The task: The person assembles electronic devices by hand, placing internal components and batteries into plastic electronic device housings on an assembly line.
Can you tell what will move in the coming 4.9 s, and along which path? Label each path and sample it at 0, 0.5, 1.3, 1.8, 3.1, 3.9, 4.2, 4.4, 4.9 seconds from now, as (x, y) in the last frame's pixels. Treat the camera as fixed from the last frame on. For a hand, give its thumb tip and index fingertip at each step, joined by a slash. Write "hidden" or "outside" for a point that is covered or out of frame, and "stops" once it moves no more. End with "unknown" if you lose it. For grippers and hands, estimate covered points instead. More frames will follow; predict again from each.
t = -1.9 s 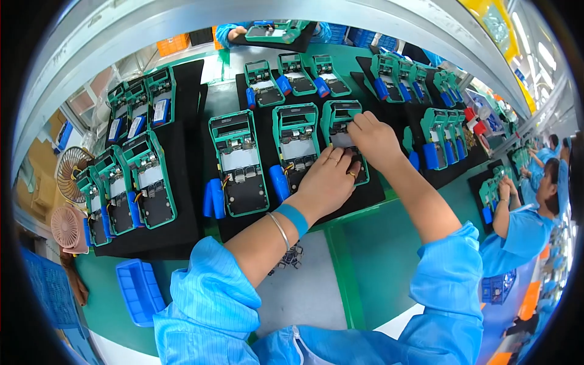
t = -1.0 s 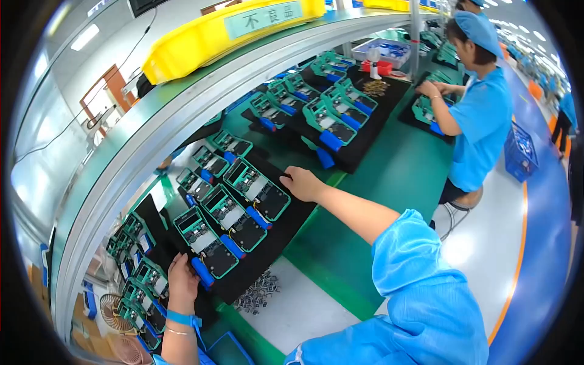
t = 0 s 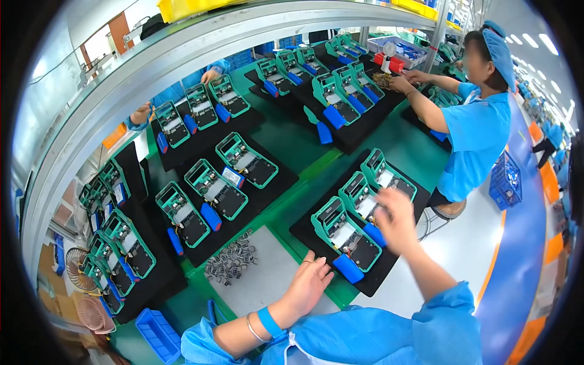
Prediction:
black foam tray with three green housings: (360, 219) (373, 198) (392, 167) stops
black foam tray with three green housings: (203, 117) (203, 117) (203, 117) (211, 127) (229, 194) (234, 186) stops
small black and silver component: hidden hidden hidden hidden hidden (276, 251) (278, 255) (278, 255) (219, 202)
left hand: (318, 258)/(320, 250) (288, 249)/(292, 234) (169, 170)/(154, 166) (169, 157)/(166, 159) (203, 258)/(183, 243) (227, 227)/(214, 204) stops
right hand: (377, 218)/(378, 203) (357, 259)/(350, 249) (282, 142)/(277, 127) (264, 110)/(265, 111) (297, 203)/(294, 196) (281, 254)/(281, 249) (286, 257)/(284, 255) (290, 258)/(287, 257) (229, 206)/(225, 204)

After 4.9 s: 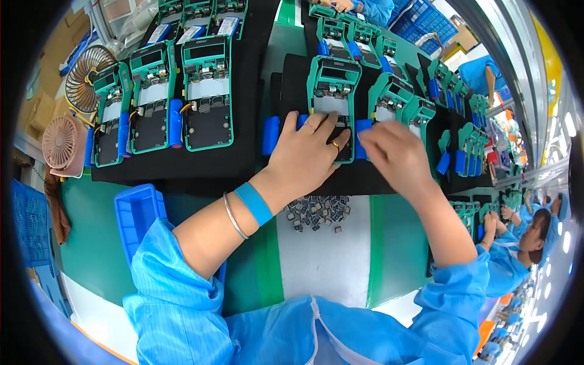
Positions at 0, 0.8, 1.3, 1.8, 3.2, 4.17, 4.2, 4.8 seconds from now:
small black and silver component: (360, 135) (341, 103) (342, 98) (345, 93) hidden hidden hidden hidden
small black and silver component: hidden hidden hidden hidden (335, 215) (380, 117) (379, 118) (384, 119)
left hand: (330, 164)/(345, 132) (336, 163)/(347, 134) (334, 163)/(346, 134) (331, 165)/(346, 134) (362, 168)/(377, 142) stops
right hand: (365, 148)/(366, 144) (352, 117)/(354, 115) (357, 110)/(354, 105) (352, 109)/(354, 105) (341, 232)/(342, 228) (386, 130)/(387, 127) (386, 130)/(387, 127) (386, 128)/(392, 128)

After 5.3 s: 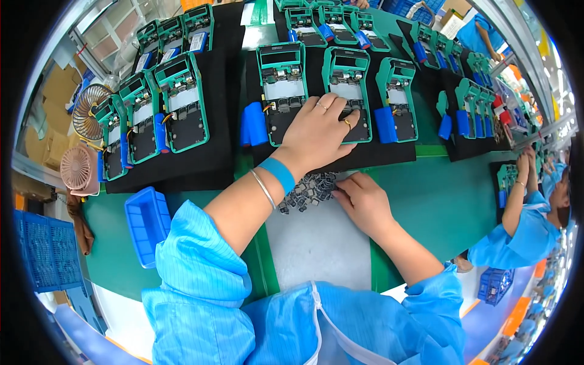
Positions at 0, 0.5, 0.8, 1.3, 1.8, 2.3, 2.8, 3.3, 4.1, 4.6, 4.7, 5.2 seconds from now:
black foam tray with three green housings: (336, 108) (336, 108) (336, 108) (336, 108) (336, 108) (336, 108) (336, 108) (333, 109) (412, 218) (438, 212) (436, 209) (466, 203)
small black and silver component: (334, 188) (346, 192) (333, 193) (399, 137) (393, 95) (394, 92) hidden hidden hidden hidden hidden hidden
left hand: (348, 145)/(355, 114) (348, 144)/(354, 112) (383, 154)/(390, 125) (383, 145)/(389, 116) (386, 148)/(392, 119) (387, 148)/(392, 119) (386, 150)/(394, 115) (262, 92)/(237, 83) (393, 225)/(361, 187) (401, 238)/(378, 204) (398, 233)/(376, 200) (313, 146)/(310, 110)
right hand: (339, 193)/(342, 188) (351, 196)/(352, 192) (343, 203)/(344, 200) (405, 146)/(406, 142) (399, 108)/(397, 101) (401, 105)/(402, 101) (403, 102)/(408, 97) (403, 117)/(400, 125) (464, 219)/(461, 223) (386, 259)/(395, 241) (393, 253)/(401, 235) (396, 218)/(399, 204)

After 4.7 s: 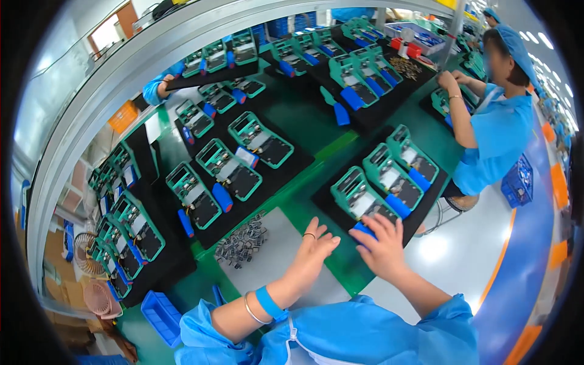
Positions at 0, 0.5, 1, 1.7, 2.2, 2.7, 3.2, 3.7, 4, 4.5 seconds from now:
black foam tray with three green housings: (383, 187) (413, 160) stops
black foam tray with three green housings: (215, 62) (215, 62) (215, 62) (221, 106) (214, 106) (230, 151) (237, 172) (240, 166) stops
small black and silver component: hidden hidden hidden hidden hidden hidden hidden (271, 227) (283, 233) (299, 230)
left hand: (334, 237)/(313, 219) (234, 210)/(217, 187) (228, 209)/(208, 195) (184, 137)/(177, 140) (168, 133)/(168, 131) (178, 202)/(179, 192) (206, 233)/(195, 221) (223, 214)/(198, 191) (245, 205)/(231, 181) (243, 204)/(232, 182)
right hand: (362, 250)/(355, 233) (339, 223)/(331, 211) (281, 157)/(276, 148) (280, 93)/(287, 89) (269, 78)/(269, 76) (317, 125)/(312, 120) (291, 220)/(286, 215) (277, 230)/(272, 225) (296, 229)/(282, 229) (303, 235)/(300, 228)

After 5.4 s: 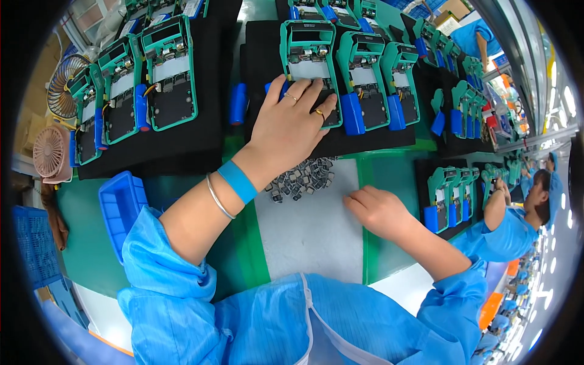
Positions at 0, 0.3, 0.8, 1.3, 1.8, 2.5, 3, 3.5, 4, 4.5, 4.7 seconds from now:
small black and silver component: (346, 200) (351, 163) (320, 66) (318, 60) hidden hidden hidden hidden hidden hidden hidden
small black and silver component: hidden hidden hidden hidden hidden (335, 171) (337, 163) (362, 75) (362, 71) stops
left hand: (321, 129)/(331, 99) (321, 131)/(325, 95) (324, 135)/(330, 96) (326, 135)/(330, 96) (308, 130)/(315, 91) (371, 135)/(375, 99) (354, 127)/(361, 98) (356, 134)/(362, 103) stops
right hand: (359, 212)/(352, 203) (360, 171)/(356, 164) (332, 80)/(332, 77) (331, 73)/(330, 67) (344, 150)/(347, 145) (338, 177)/(341, 174) (351, 177)/(351, 174) (369, 87)/(368, 81) stops

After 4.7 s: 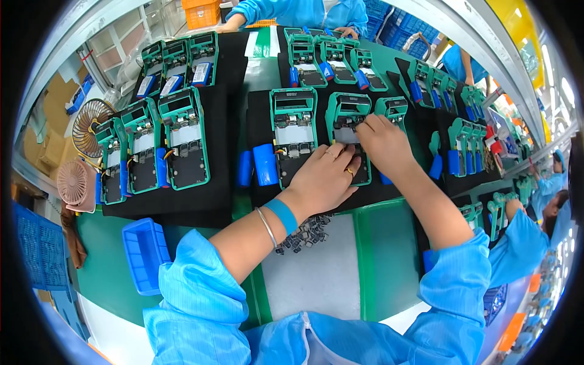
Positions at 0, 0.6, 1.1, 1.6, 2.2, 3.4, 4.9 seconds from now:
right hand: (364, 140)/(362, 134) (362, 150)/(355, 131) (357, 140)/(354, 131) (354, 140)/(356, 133) (362, 140)/(364, 135) (374, 173)/(373, 166) (344, 211)/(347, 208)

